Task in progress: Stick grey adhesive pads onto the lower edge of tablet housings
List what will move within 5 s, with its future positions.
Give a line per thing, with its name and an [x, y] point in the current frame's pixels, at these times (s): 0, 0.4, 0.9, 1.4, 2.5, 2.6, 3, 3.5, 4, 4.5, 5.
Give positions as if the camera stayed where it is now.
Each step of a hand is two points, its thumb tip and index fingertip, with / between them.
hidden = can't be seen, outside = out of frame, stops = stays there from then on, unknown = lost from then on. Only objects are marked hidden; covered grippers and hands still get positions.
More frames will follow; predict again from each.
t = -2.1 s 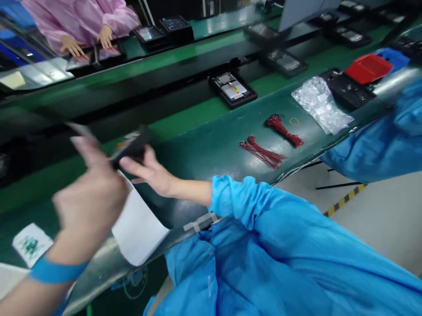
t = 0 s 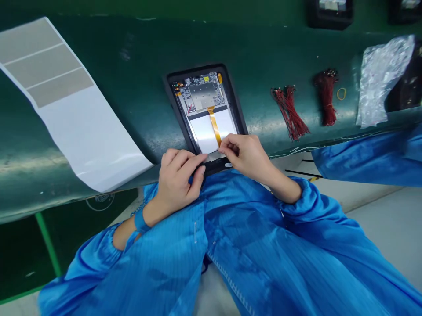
open tablet in black housing: [206, 117] [207, 116] [205, 116] [210, 114] [221, 118] [222, 119] [219, 119] [219, 119] [219, 116] stops
grey adhesive pad: [214, 156] [212, 156] [219, 154] [222, 152] [219, 153] [220, 153] [224, 153] [224, 153] [224, 153] [224, 153] hidden
thin red wire lead: hidden hidden hidden hidden hidden hidden [256, 100] [243, 120] [231, 148] stops
left hand: [203, 167]/[208, 157] [209, 167]/[216, 155] [212, 167]/[217, 153] [222, 169]/[228, 150] [207, 165]/[210, 149] [204, 161]/[210, 149] [219, 133]/[224, 131] [238, 121]/[238, 124] [215, 154]/[219, 148] [221, 166]/[230, 161] [229, 170]/[236, 161]
right hand: [221, 149]/[222, 154] [222, 150]/[223, 155] [233, 146]/[235, 142] [233, 145]/[235, 145] [266, 88]/[265, 95] [265, 88]/[265, 95] [258, 98]/[253, 104] [245, 120]/[239, 123] [237, 150]/[236, 154] [234, 150]/[234, 154] [235, 152]/[232, 150]

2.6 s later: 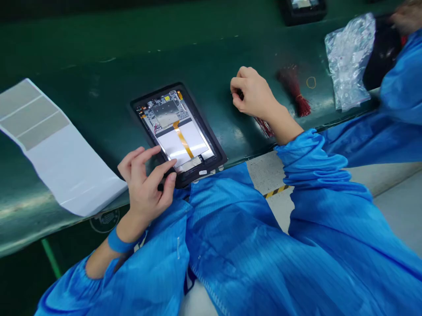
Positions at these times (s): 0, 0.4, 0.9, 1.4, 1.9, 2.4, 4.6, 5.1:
open tablet in black housing: [178, 134] [172, 135] [172, 135] [171, 133] [171, 133] [171, 132] outside outside
thin red wire lead: hidden [222, 107] [205, 130] [200, 158] [202, 160] [203, 160] hidden hidden
left hand: [172, 175]/[177, 163] [181, 147]/[186, 144] [201, 132]/[201, 134] [183, 167]/[186, 160] [195, 176]/[203, 170] [204, 179]/[210, 169] unknown
right hand: [227, 95]/[231, 100] [221, 105]/[221, 111] [204, 130]/[205, 133] [207, 158]/[210, 162] [206, 158]/[209, 162] [207, 160]/[206, 159] [230, 13]/[222, 4] [119, 65]/[108, 46]

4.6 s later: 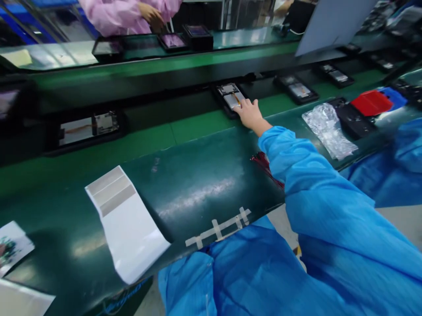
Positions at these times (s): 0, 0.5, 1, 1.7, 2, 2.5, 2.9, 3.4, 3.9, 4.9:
open tablet in black housing: [232, 98] [245, 104] stops
open tablet in black housing: [86, 129] [86, 129] [109, 120] [204, 189] [197, 196] stops
white backing sheet with a few grey pads: [127, 221] [127, 221] [127, 221] [126, 222] [135, 221] [149, 261] [133, 254] [155, 261] [149, 260] [148, 257]
right hand: [240, 114]/[234, 110] [177, 151]/[172, 142] [177, 151]/[175, 147] [198, 162]/[194, 159] [168, 231]/[166, 218] [157, 243]/[147, 212] [153, 245]/[142, 231] [153, 233]/[152, 240] [166, 229]/[141, 227] [146, 238]/[148, 241]

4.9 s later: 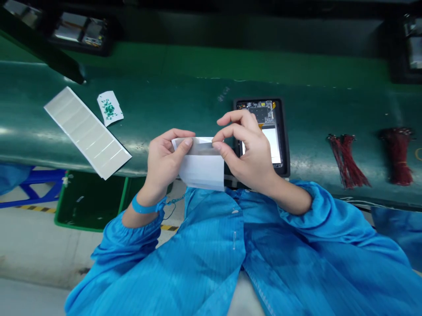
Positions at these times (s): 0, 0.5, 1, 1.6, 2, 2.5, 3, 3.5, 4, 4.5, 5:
white backing sheet with a few grey pads: [200, 162] [175, 136] [182, 130] stops
grey adhesive pad: [206, 145] [234, 123] [257, 161] [254, 160] [254, 159] [259, 160] [256, 160] [254, 158] [258, 158] stops
thin red wire lead: hidden hidden hidden hidden hidden hidden hidden [328, 133] [322, 139] [272, 158] [257, 163]
left hand: [195, 138]/[193, 137] [176, 106]/[158, 93] unknown
right hand: [216, 141]/[214, 145] [244, 126]/[242, 121] [260, 158]/[261, 163] [261, 159]/[259, 163] [260, 160]/[257, 162] [267, 166]/[261, 160] [291, 159]/[284, 153] [336, 136]/[327, 138] [323, 138]/[320, 142] [275, 159]/[276, 162] [268, 162]/[269, 166]

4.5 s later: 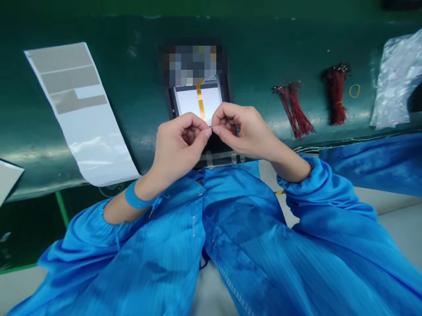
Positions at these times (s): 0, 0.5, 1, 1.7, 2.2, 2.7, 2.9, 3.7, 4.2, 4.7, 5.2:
open tablet in black housing: [198, 98] [198, 98] [198, 98] [197, 96] [200, 97] [200, 100] [202, 98] [194, 59] outside outside outside
open tablet in black housing: outside outside outside outside outside outside outside outside outside outside [50, 1]
white backing sheet with a few grey pads: [81, 114] [81, 114] [81, 114] [81, 114] [81, 114] [81, 114] [81, 114] [81, 114] [81, 114] [81, 114] [92, 137]
thin red wire lead: [211, 128] [204, 139] [213, 134] [214, 133] hidden hidden hidden hidden hidden hidden hidden
left hand: [208, 132]/[206, 134] [187, 144]/[190, 141] [204, 148]/[213, 140] [182, 136]/[185, 132] [174, 135]/[174, 136] [168, 44]/[156, 54] [173, 49]/[158, 52] outside outside outside [99, 168]/[71, 157]
right hand: [214, 130]/[217, 133] [218, 134]/[219, 138] [217, 133]/[219, 137] [224, 130]/[225, 130] [218, 149]/[223, 150] [215, 151]/[222, 150] [215, 150]/[221, 150] [204, 105]/[209, 109] outside outside outside

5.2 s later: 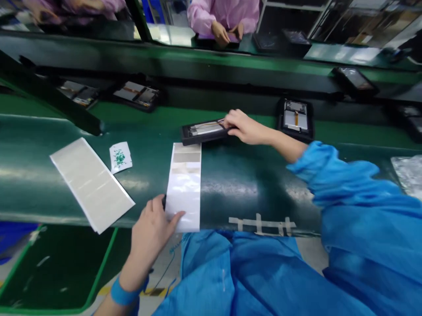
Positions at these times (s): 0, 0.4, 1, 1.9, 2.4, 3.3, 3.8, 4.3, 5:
open tablet in black housing: [207, 131] [266, 174] [275, 181] stops
white backing sheet with a few grey pads: [185, 186] [184, 178] [191, 187] [203, 204] [212, 213] [204, 180] stops
grey adhesive pad: hidden hidden hidden [214, 202] [219, 200] [246, 190] [268, 201] stops
right hand: [228, 131]/[226, 131] [276, 190]/[270, 185] [294, 211]/[288, 209] [217, 206]/[216, 185] [217, 200]/[213, 198] [256, 189]/[256, 195] [274, 199]/[276, 204] stops

